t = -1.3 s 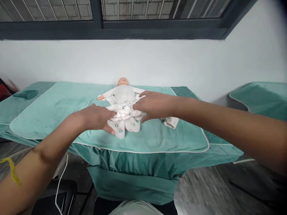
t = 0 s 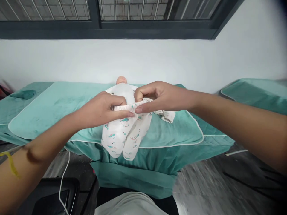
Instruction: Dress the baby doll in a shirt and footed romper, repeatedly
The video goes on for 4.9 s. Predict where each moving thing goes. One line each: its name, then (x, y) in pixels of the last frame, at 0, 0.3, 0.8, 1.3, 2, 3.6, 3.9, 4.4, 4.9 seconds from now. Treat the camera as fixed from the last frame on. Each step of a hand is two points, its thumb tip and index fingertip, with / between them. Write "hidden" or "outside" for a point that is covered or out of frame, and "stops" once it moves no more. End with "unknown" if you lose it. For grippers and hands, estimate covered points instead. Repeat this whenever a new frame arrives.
baby doll: (122, 91) (122, 91) (122, 91) (122, 91) (125, 93) (91, 90) stops
white baby pants with teal print: (126, 128) (130, 123) (120, 105) (107, 105) (109, 108) (109, 108) (110, 110) (118, 105) (119, 105)
white baby shirt with teal print: (140, 97) (140, 97) (140, 97) (140, 97) (140, 97) (140, 97) (128, 99) (128, 96) (120, 108)
left hand: (133, 113)/(117, 116) (113, 104)/(107, 107) (127, 103)/(116, 80) (108, 98)/(102, 93) (124, 106)/(119, 101) (84, 96)/(81, 93) (104, 106)/(113, 98) (117, 97)/(117, 94) (117, 105)/(113, 93)
right hand: (134, 112)/(145, 109) (143, 113)/(151, 113) (120, 76)/(119, 83) (118, 97)/(120, 100) (125, 82)/(129, 81) (110, 81)/(112, 88) (123, 95)/(124, 94) (134, 104)/(133, 101) (118, 109)/(113, 110)

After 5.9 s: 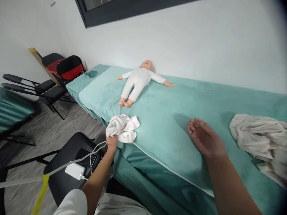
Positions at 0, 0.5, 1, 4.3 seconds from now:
white baby pants with teal print: (126, 133) (103, 147) (83, 159) hidden
white baby shirt with teal print: (118, 125) (94, 147) (74, 165) hidden

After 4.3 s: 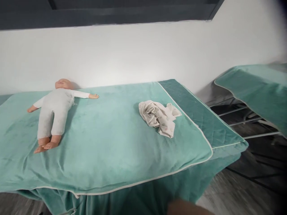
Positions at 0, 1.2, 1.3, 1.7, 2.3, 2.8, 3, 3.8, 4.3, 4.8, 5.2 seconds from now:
cream baby shirt with patterned sleeves: (155, 114) (140, 110) (139, 111) (121, 111) (123, 110) (125, 110) (125, 110) (124, 111) (130, 108) (126, 107) (115, 123)
crumpled cream patterned baby pants: (166, 127) (156, 121) (155, 121) (145, 117) (152, 118) (158, 118) (167, 123) stops

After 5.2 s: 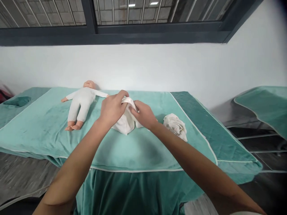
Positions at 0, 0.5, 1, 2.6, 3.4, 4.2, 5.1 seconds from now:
cream baby shirt with patterned sleeves: (127, 118) (132, 109) (130, 122) (130, 113) stops
left hand: (123, 101)/(126, 97) (105, 102)/(109, 100) (102, 105)/(105, 103) unknown
right hand: (131, 109)/(130, 108) (154, 99)/(147, 96) (157, 102)/(151, 102) (135, 105)/(137, 101) unknown

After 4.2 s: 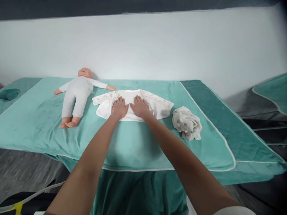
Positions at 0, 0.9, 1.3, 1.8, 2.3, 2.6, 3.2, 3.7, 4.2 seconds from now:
left hand: (128, 105)/(124, 99) (115, 116)/(113, 122) (112, 115)/(109, 122) (112, 115)/(110, 123) (111, 107)/(111, 102) (115, 101)/(112, 94) (107, 95)/(108, 90) (119, 99)/(124, 94) (125, 108)/(128, 106)
right hand: (131, 104)/(136, 97) (146, 116)/(146, 119) (158, 104)/(159, 104) (157, 95)/(157, 95) (167, 103)/(170, 103) (175, 96)/(177, 93) (140, 102)/(140, 96) (118, 103)/(117, 97) (127, 99)/(130, 94)

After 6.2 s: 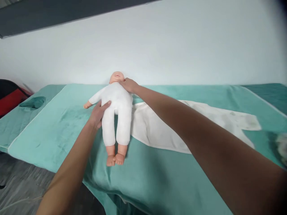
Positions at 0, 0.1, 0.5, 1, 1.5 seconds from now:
baby doll: (117, 99) (130, 97) (180, 110) (189, 120) (191, 118)
cream baby shirt with patterned sleeves: (164, 128) (164, 128) (164, 128) (164, 128) (156, 130)
left hand: (112, 101)/(112, 97) (126, 101)/(124, 95) (187, 118)/(170, 104) (167, 118)/(166, 115) (160, 117)/(160, 113)

